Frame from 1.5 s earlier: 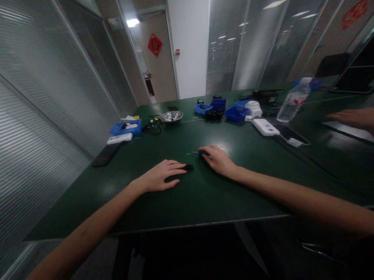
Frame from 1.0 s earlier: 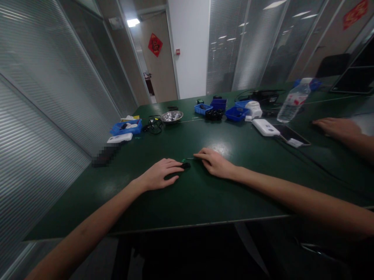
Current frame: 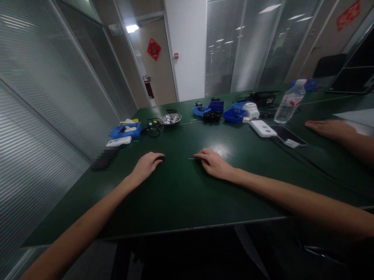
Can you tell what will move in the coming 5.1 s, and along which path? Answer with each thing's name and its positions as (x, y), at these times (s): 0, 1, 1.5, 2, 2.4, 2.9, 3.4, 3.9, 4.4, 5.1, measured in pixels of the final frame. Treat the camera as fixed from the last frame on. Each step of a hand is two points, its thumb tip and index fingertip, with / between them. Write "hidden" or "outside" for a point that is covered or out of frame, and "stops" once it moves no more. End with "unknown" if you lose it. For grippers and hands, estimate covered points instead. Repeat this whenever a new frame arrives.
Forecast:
small black plastic part: (161, 159) (127, 150) (133, 155) (133, 155) (132, 155) (133, 155) hidden hidden hidden hidden
left hand: (161, 161)/(164, 157) (134, 151)/(130, 153) (137, 157)/(136, 156) (137, 157)/(135, 158) (136, 157)/(135, 154) (135, 157)/(137, 153) (135, 154)/(137, 154) stops
right hand: (203, 162)/(193, 157) (202, 162)/(193, 157) (203, 163)/(193, 158) (202, 163)/(192, 158) (202, 163)/(192, 158) (203, 163)/(192, 158) (202, 162)/(192, 158) (203, 163)/(192, 158) (203, 163)/(192, 159) (200, 163)/(199, 167)

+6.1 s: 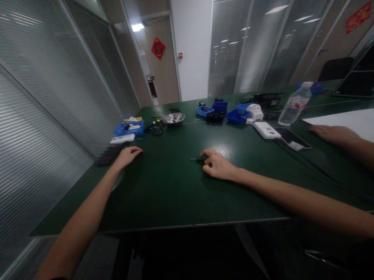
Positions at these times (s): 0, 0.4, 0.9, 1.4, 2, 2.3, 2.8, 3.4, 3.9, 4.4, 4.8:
small black plastic part: hidden hidden hidden hidden hidden hidden hidden (141, 151) (157, 153) (159, 152) (163, 152)
left hand: (141, 152)/(142, 152) (141, 152)/(142, 152) (141, 152)/(142, 152) (140, 152)/(142, 152) (140, 152)/(142, 152) (141, 152)/(142, 152) (141, 152)/(142, 152) (145, 151)/(144, 150) (153, 153)/(156, 150) (153, 156)/(158, 156) (158, 159)/(163, 155)
right hand: (205, 167)/(209, 173) (204, 168)/(210, 171) (205, 168)/(212, 172) (205, 167)/(209, 169) (204, 164)/(207, 168) (205, 163)/(206, 167) (205, 164)/(207, 166) (204, 162)/(205, 168) (204, 162)/(203, 167) stops

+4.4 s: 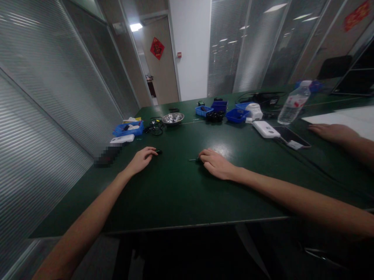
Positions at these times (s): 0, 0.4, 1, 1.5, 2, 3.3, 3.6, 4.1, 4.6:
small black plastic part: (158, 152) (162, 152) (191, 168) stops
left hand: (153, 156)/(157, 156) (157, 160)/(163, 155) (179, 179)/(191, 173) (182, 187)/(193, 175) stops
right hand: (203, 162)/(203, 167) (200, 161)/(200, 167) (202, 160)/(203, 169) (207, 161)/(207, 170) (214, 163)/(213, 167) (212, 164)/(211, 169) (211, 164)/(211, 169) (210, 165)/(209, 171) (208, 169)/(206, 174)

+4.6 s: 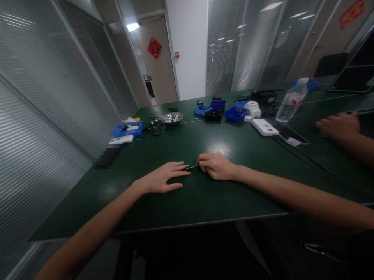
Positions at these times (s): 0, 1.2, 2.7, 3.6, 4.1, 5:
small dark-handled screwdriver: (197, 165) (196, 164) (196, 160) (197, 154) (199, 143) (187, 133)
right hand: (208, 168)/(206, 173) (205, 170)/(203, 173) (204, 165)/(202, 167) (204, 162)/(199, 161) (199, 152)/(196, 144) (186, 140)/(184, 135)

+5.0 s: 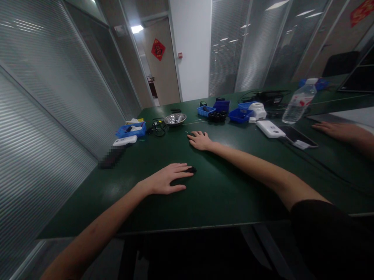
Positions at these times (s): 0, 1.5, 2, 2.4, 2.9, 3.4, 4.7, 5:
small black plastic part: (192, 170) (184, 171) (183, 171) (185, 173) (181, 173) (180, 168) (147, 152) (139, 153)
small dark-handled screwdriver: (190, 135) (195, 166) (197, 158) stops
left hand: (185, 190)/(195, 176) (180, 177)/(182, 177) (180, 174)/(186, 170) (183, 176)/(192, 177) (183, 177)/(189, 174) (178, 170)/(189, 167) (148, 154)/(148, 151) (140, 155)/(141, 153)
right hand: (190, 141)/(187, 136) (207, 170)/(193, 172) (207, 165)/(195, 162) stops

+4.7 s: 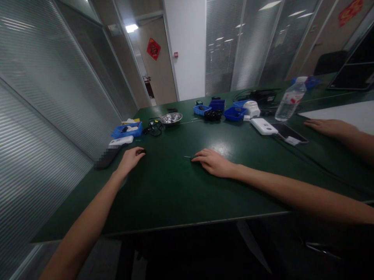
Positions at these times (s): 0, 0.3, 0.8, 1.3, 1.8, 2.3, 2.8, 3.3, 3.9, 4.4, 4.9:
small black plastic part: (143, 152) (135, 153) (135, 154) (135, 154) (137, 154) stops
left hand: (144, 154)/(145, 151) (136, 155)/(137, 153) (136, 154)/(137, 155) (135, 153)/(136, 152) (135, 153)/(135, 152) (134, 152)/(133, 152) (137, 154)/(139, 153) stops

